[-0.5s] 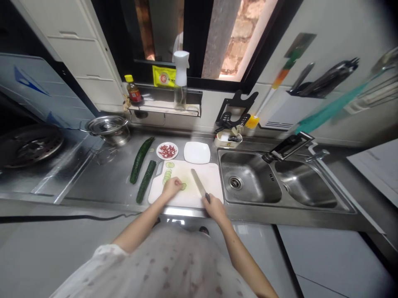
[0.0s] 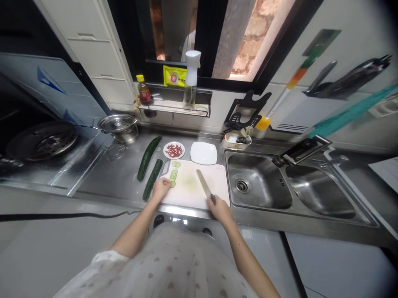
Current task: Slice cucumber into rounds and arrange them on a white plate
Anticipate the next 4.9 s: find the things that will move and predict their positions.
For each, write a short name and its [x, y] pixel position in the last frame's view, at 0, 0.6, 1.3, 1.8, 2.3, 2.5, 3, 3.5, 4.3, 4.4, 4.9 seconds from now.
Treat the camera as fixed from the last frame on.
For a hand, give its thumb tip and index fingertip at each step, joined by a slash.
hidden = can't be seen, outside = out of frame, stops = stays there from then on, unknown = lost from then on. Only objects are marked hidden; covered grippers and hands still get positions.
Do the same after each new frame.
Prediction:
kitchen knife with black handle: [206, 186] [205, 186] [205, 186] [206, 186] [204, 188] [200, 190] stops
round cucumber slice: [178, 165] [178, 165] [177, 164] [182, 166] [190, 177] stops
left hand: [171, 183]/[169, 183] [168, 182]/[168, 182] [177, 166]/[174, 165] [180, 166]/[180, 165] [186, 174]/[188, 173] [186, 174]/[187, 173] stops

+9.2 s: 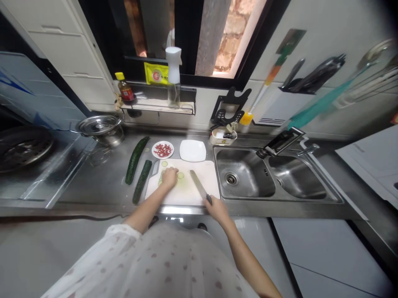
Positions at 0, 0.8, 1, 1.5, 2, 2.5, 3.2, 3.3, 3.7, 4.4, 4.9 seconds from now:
round cucumber slice: [180, 175] [181, 176] [182, 176] [172, 179] [161, 186] [161, 186] [161, 186] [161, 186] [161, 186] hidden hidden
round cucumber slice: [164, 164] [164, 164] [164, 164] [164, 164] [164, 164] [164, 164] [165, 164] [165, 164] [166, 164] [182, 175] [182, 175]
left hand: [176, 173]/[178, 172] [179, 175]/[179, 174] [180, 175]/[179, 175] [170, 179]/[169, 180] [159, 186]/[158, 186] [158, 185]/[157, 184] [164, 164]/[164, 163] [164, 164]/[164, 163] [164, 163]/[164, 161] [179, 173]/[180, 171] [179, 172]/[178, 170]

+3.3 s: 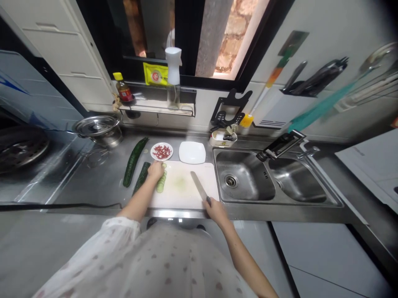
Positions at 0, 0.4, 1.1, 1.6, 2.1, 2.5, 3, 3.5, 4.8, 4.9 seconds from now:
kitchen knife with black handle: [201, 188] [201, 188] [198, 190] [194, 193] [194, 193] [193, 193] stops
round cucumber slice: [164, 166] [165, 166] [181, 178] stops
left hand: [162, 166]/[163, 165] [163, 165]/[162, 163] [178, 175]/[179, 173] stops
right hand: [205, 200]/[207, 203] [205, 200]/[207, 203] [202, 201]/[205, 203] [200, 205]/[203, 207] [201, 206]/[203, 207] [200, 204]/[202, 206] [199, 202]/[201, 204] stops

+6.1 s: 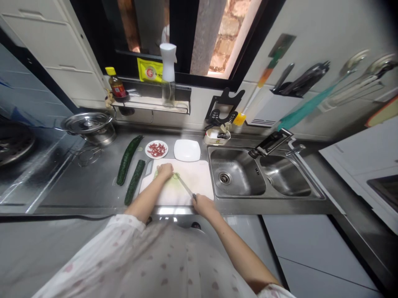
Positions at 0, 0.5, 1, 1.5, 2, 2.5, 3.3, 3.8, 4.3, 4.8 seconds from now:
kitchen knife with black handle: [187, 188] [190, 191] [191, 191] [191, 191] [188, 191] [191, 190] [208, 188] [208, 186] [208, 181] [208, 181]
round cucumber slice: [175, 175] [176, 175] [177, 176] [169, 179] [154, 187] stops
left hand: [173, 173]/[171, 170] [172, 172]/[172, 171] [176, 174]/[176, 174] [166, 177]/[167, 174] [151, 188]/[151, 184] [151, 189]/[152, 185] [152, 189]/[153, 185] [161, 179]/[162, 177] [172, 164]/[171, 160] [177, 158]/[175, 158]
right hand: [193, 198]/[195, 200] [197, 203]/[199, 205] [198, 204]/[200, 206] [198, 204]/[200, 206] [198, 203]/[200, 205] [197, 203]/[199, 204] [208, 190]/[209, 194] [208, 191]/[213, 194] [207, 170]/[210, 173] [201, 158]/[202, 160]

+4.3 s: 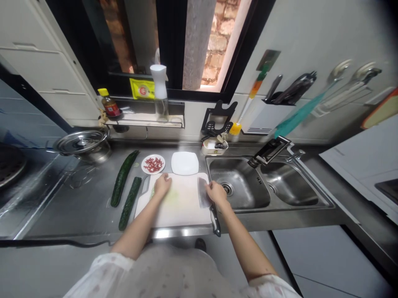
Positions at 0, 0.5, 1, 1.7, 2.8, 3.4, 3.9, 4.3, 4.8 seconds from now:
white square plate: [185, 163] [185, 162] [185, 162] [182, 186] [178, 196] stops
round cucumber slice: [151, 209] [151, 209] [151, 209] [151, 209] [151, 209] [151, 209] [151, 209] [154, 206] [168, 201]
left hand: [169, 179]/[167, 175] [174, 172]/[172, 172] [173, 171]/[173, 171] [166, 199]/[165, 199] [163, 210]/[162, 209] [148, 211]/[146, 209] [148, 211]/[147, 211] [152, 206]/[150, 206] [166, 199]/[165, 198]
right hand: [206, 184]/[209, 186] [199, 171]/[200, 172] [197, 171]/[197, 170] [197, 196]/[199, 196] [195, 207]/[195, 205] [196, 205]/[199, 199] [196, 205]/[198, 199] [197, 202]/[196, 199] [177, 199]/[175, 196]

